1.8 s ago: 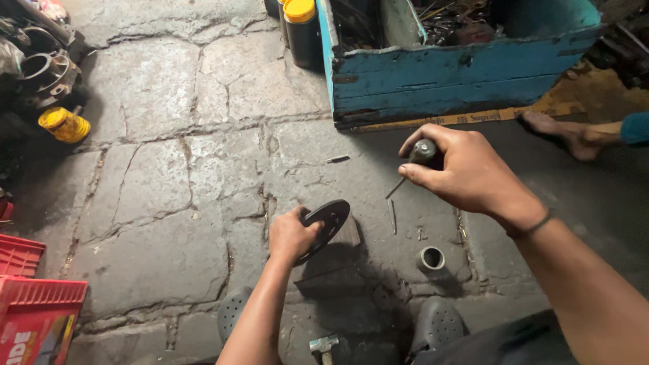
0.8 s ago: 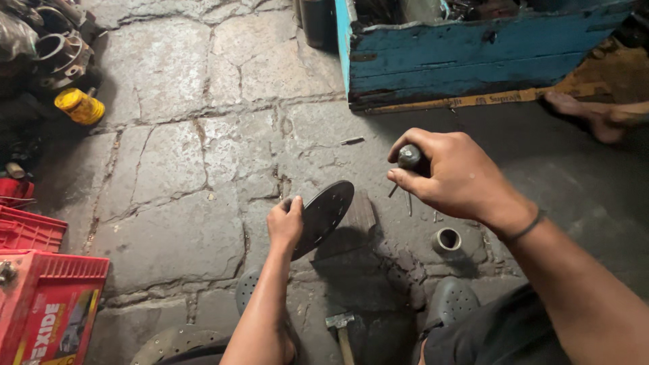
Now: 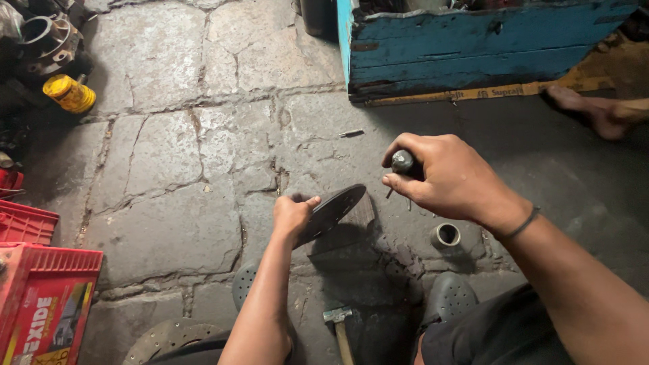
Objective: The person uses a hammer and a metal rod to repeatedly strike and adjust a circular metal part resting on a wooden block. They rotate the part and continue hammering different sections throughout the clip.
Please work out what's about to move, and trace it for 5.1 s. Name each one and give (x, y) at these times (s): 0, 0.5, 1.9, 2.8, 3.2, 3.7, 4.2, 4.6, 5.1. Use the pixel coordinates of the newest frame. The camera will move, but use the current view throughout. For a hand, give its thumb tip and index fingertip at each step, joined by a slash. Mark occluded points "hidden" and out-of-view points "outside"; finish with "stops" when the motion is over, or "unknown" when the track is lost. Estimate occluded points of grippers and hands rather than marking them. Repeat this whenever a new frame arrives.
round dark metal clutch plate: (328, 215) (335, 210) (332, 215) (312, 205) (313, 204) (324, 209) (333, 212) stops
long screwdriver with dark green handle: (399, 171) (405, 173) (520, 109) (432, 133) (421, 138) (412, 141) (387, 150) (371, 157) (373, 155)
left hand: (318, 198)/(312, 204) (307, 186)/(302, 185) (331, 201)/(314, 202) (289, 198)/(285, 178) (287, 204)/(289, 176) (321, 209)/(309, 180) (326, 205)/(318, 189) (332, 213)/(323, 188) (333, 212)/(326, 188)
right hand: (385, 180)/(390, 164) (391, 180)/(396, 166) (518, 71)/(525, 87) (410, 108)/(432, 111) (402, 115)/(422, 118) (410, 107)/(408, 116) (394, 119)/(390, 114) (382, 138)/(372, 127) (389, 137)/(373, 124)

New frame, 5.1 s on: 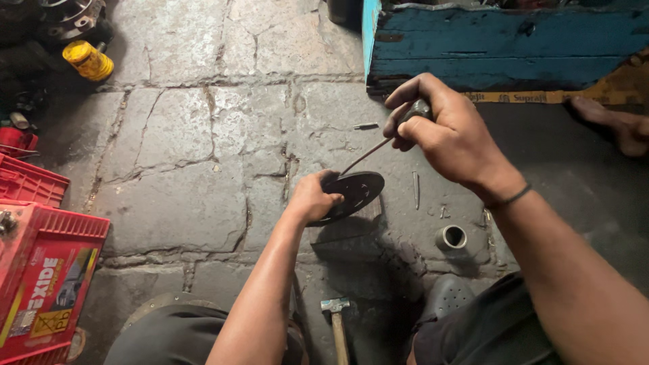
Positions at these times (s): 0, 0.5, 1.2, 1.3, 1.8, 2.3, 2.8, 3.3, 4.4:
long screwdriver with dark green handle: (388, 140) (387, 143) (376, 139) (376, 141) (382, 133) (380, 138) (379, 140) (385, 127) (458, 150)
left hand: (340, 198)/(336, 174) (340, 199)/(339, 176) (347, 200)/(340, 177) (343, 198)/(337, 176) (325, 190)/(330, 177) (335, 194)/(329, 178) (364, 167)/(363, 165) (366, 172)/(365, 164) (308, 148)/(318, 167)
right hand: (408, 122)/(393, 107) (406, 127)/(389, 114) (390, 120)/(382, 121) (393, 118)/(384, 119) (401, 111)/(392, 111) (403, 117)/(393, 117) (399, 116)/(390, 116) (383, 107)/(384, 98) (419, 115)/(432, 120)

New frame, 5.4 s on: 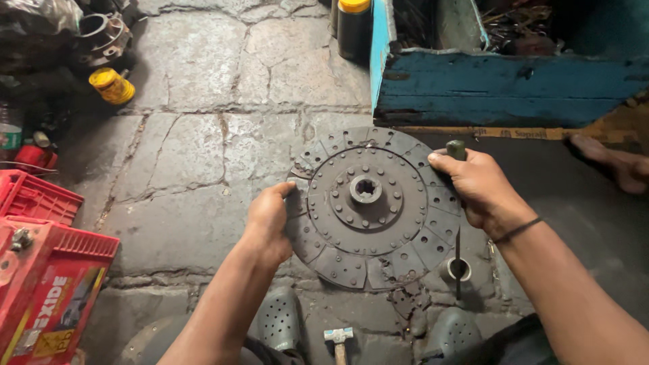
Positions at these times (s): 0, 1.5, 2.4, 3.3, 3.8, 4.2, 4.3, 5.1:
round dark metal clutch plate: (369, 208) (357, 204) (347, 220) (349, 224) stops
long screwdriver with dark green handle: (457, 213) (432, 218) (415, 160) (390, 176) (388, 177) (386, 180) (382, 181) (370, 177)
left hand: (293, 184)/(313, 187) (280, 165)/(304, 183) (345, 191)/(333, 202) (349, 207)/(338, 215) (350, 208)/(339, 214) (349, 208)/(339, 214) (348, 208)/(340, 214) (348, 216)/(335, 205)
right hand: (432, 158)/(428, 161) (411, 171)/(407, 175) (434, 152)/(429, 141) (392, 160)/(394, 154) (390, 162)/(391, 156) (388, 168)/(388, 161) (384, 172)/(386, 165) (359, 172)/(369, 162)

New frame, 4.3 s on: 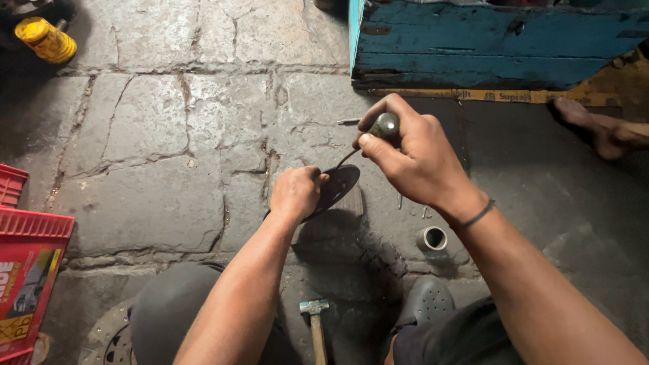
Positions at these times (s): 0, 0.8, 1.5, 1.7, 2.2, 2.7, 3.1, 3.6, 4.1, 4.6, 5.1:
round dark metal clutch plate: (327, 193) (331, 192) (314, 207) (319, 197) (318, 201) (318, 200) (316, 199) (316, 200) (320, 198) stops
long screwdriver with dark green handle: (360, 148) (345, 143) (334, 147) (354, 130) (362, 135) (450, 100) (499, 139) (377, 142) (352, 134) (349, 138) (346, 128)
left hand: (326, 176)/(317, 182) (326, 184)/(313, 173) (342, 173)/(329, 176) (333, 189)/(328, 165) (316, 189)/(325, 170) (315, 184)/(322, 167) (314, 178)/(318, 163) (310, 182)/(317, 165) (322, 188)/(317, 170) (320, 190)/(317, 172) (322, 194)/(322, 176)
right hand: (362, 137)/(365, 129) (333, 136)/(344, 125) (319, 150)/(328, 130) (347, 122)/(357, 115) (368, 108)/(371, 109) (461, 47)/(461, 74) (464, 68)/(466, 48) (387, 83)/(373, 117) (350, 85)/(352, 118) (341, 89)/(346, 118) (334, 59)/(349, 107)

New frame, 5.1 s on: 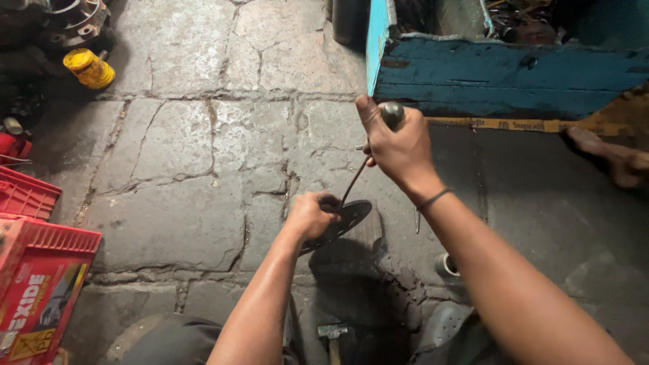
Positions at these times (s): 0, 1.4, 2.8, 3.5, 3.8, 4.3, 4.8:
round dark metal clutch plate: (336, 226) (323, 221) (324, 226) (300, 244) (298, 247) (309, 271) (306, 234)
long screwdriver with dark green handle: (368, 158) (410, 154) (440, 186) (422, 192) (413, 192) (347, 200) (339, 183)
left hand: (337, 218)/(337, 200) (317, 205)/(317, 187) (326, 232)/(311, 204) (283, 210)/(269, 206) (268, 206)/(263, 213) (296, 221)/(289, 225) (306, 190)/(295, 199)
right hand: (359, 97)/(370, 139) (401, 124)/(405, 133) (429, 158)/(432, 168) (415, 166)/(422, 172) (408, 169)/(412, 176) (340, 198)/(345, 185) (333, 179)/(341, 170)

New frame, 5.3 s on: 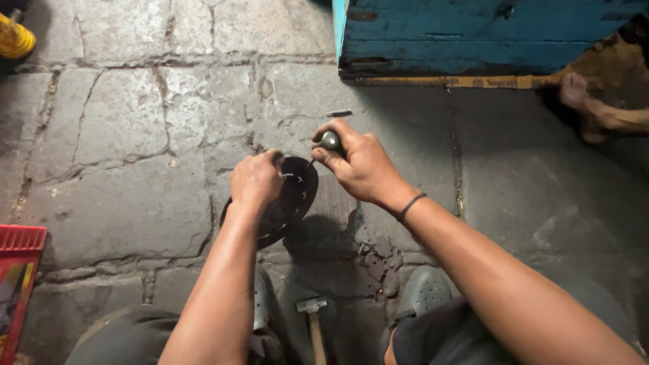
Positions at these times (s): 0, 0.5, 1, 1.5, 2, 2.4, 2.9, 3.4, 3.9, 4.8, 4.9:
round dark metal clutch plate: (283, 205) (283, 204) (289, 209) (292, 214) (290, 218) (291, 213) (296, 213) (284, 226) (283, 227) (265, 243) (265, 235)
long screwdriver with dark green handle: (318, 153) (320, 152) (322, 156) (315, 164) (284, 176) (285, 171) (311, 160) (298, 164) (290, 164) (272, 164) (276, 165)
hammer with wooden handle: (316, 333) (316, 333) (316, 333) (316, 333) (317, 343) (330, 295) (365, 174) (387, 178) (350, 197) (395, 204) (395, 206)
left hand: (279, 159)/(280, 156) (278, 171)/(289, 152) (289, 176)/(284, 160) (308, 180)/(303, 174) (303, 176)/(293, 175) (300, 168)/(280, 173) (308, 165)/(300, 168) (305, 174)/(294, 179) (294, 173)/(279, 180) (290, 182)/(279, 188) (294, 187)/(280, 192)
right hand: (311, 154)/(319, 139) (312, 150)/(321, 137) (312, 153)/(320, 141) (306, 179)/(311, 153) (315, 347)/(334, 340) (327, 305)/(340, 291) (349, 194)/(374, 166) (371, 197)/(388, 169) (334, 216)/(358, 192) (362, 195)/(376, 186) (363, 196)/(375, 191)

